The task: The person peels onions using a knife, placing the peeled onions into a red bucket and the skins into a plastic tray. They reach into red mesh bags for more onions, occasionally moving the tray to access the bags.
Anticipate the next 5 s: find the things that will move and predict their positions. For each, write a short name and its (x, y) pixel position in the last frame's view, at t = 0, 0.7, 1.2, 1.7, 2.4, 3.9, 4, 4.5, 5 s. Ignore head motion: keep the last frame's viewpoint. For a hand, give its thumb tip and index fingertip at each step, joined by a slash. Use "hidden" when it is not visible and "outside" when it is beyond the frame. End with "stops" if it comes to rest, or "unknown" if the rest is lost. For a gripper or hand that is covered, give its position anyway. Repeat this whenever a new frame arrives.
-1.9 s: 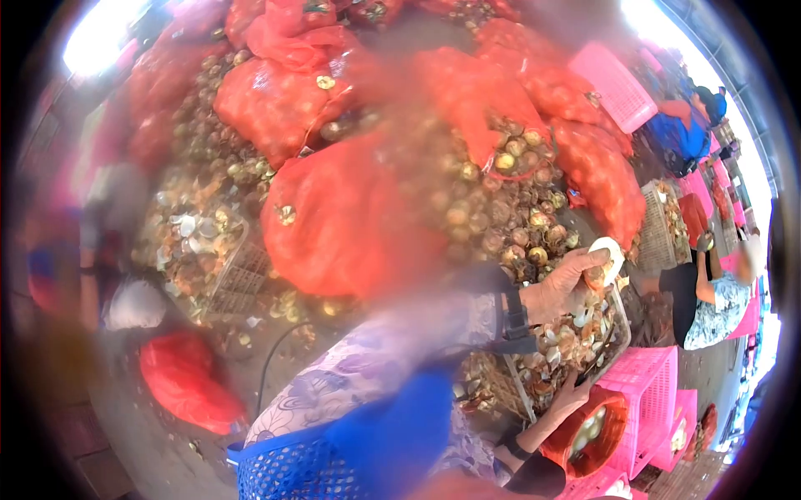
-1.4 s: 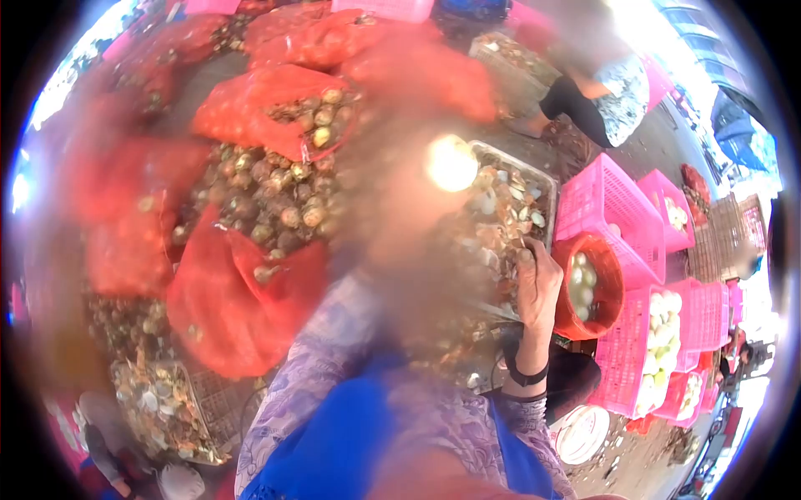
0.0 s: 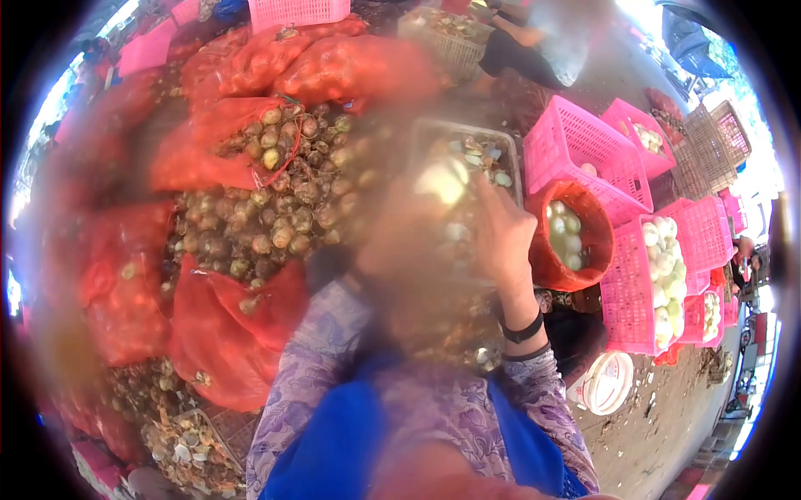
partly peeled white onion: (443, 181) (474, 201) (469, 211) (474, 218) (482, 220) (481, 232) (482, 231) (488, 231) (518, 212)
dark-handled knife: (476, 182) (512, 198) (551, 180) (525, 213) (540, 213) (516, 190) (520, 191) (530, 205) (559, 210)
left hand: (448, 191)/(459, 164) (471, 215)/(475, 181) (468, 213)/(478, 182) (476, 232)/(486, 190) (479, 224)/(491, 192) (490, 208)/(486, 174) (487, 201)/(485, 177) (487, 185)/(482, 167) (456, 149)/(461, 158)
right hand: (484, 209)/(478, 160) (495, 193)/(502, 183) (529, 186)/(538, 184) (499, 215)/(495, 196) (516, 203)/(511, 195) (495, 216)/(484, 207) (499, 214)/(486, 204) (518, 211)/(500, 199) (528, 209)/(512, 201)

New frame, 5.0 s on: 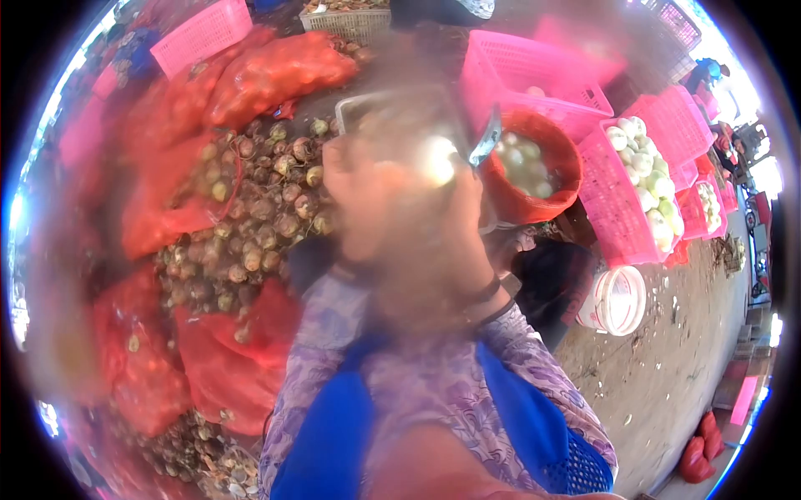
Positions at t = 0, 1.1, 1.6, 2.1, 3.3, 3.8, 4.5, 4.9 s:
partly peeled white onion: (434, 161) (465, 154) (465, 158) (464, 164) (395, 154) (347, 142) (368, 146) (340, 147)
dark-handled knife: (484, 142) (515, 146) (512, 146) (507, 142) (474, 132) (414, 180) (428, 172) (458, 152)
left hand: (344, 123)/(353, 130) (465, 172)/(440, 150) (467, 173)/(450, 159) (446, 172)/(438, 149) (386, 163)/(388, 127) (339, 150)/(345, 118) (365, 152)/(354, 131) (337, 151)/(354, 132)
right hand: (448, 153)/(430, 151) (475, 159)/(479, 151) (474, 159)/(477, 152) (475, 155)/(474, 147) (439, 163)/(452, 129) (421, 195)/(402, 157) (432, 201)/(418, 154) (465, 178)/(458, 142)

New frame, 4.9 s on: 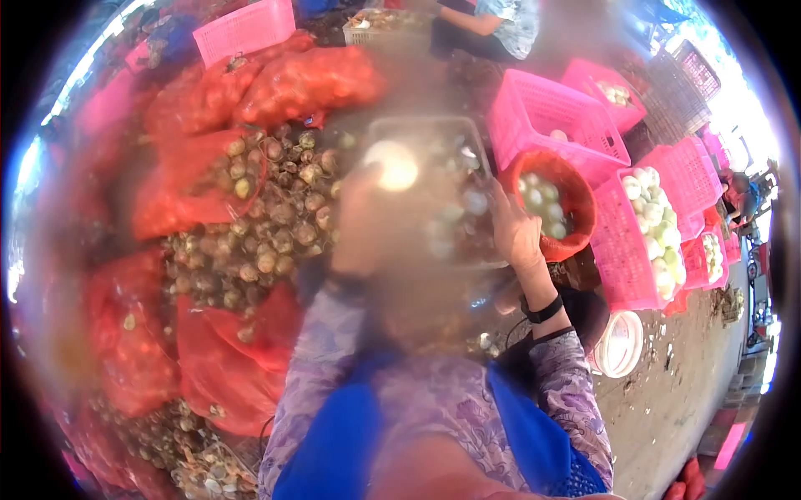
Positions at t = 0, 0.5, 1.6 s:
partly peeled white onion: (390, 166) (416, 186) hidden
dark-handled knife: (491, 187) (462, 191) hidden
left hand: (389, 170)/(404, 155) (392, 180)/(414, 173) (304, 119)/(309, 112)
right hand: (494, 212)/(492, 178) (461, 209)/(461, 164) (452, 241)/(454, 230)

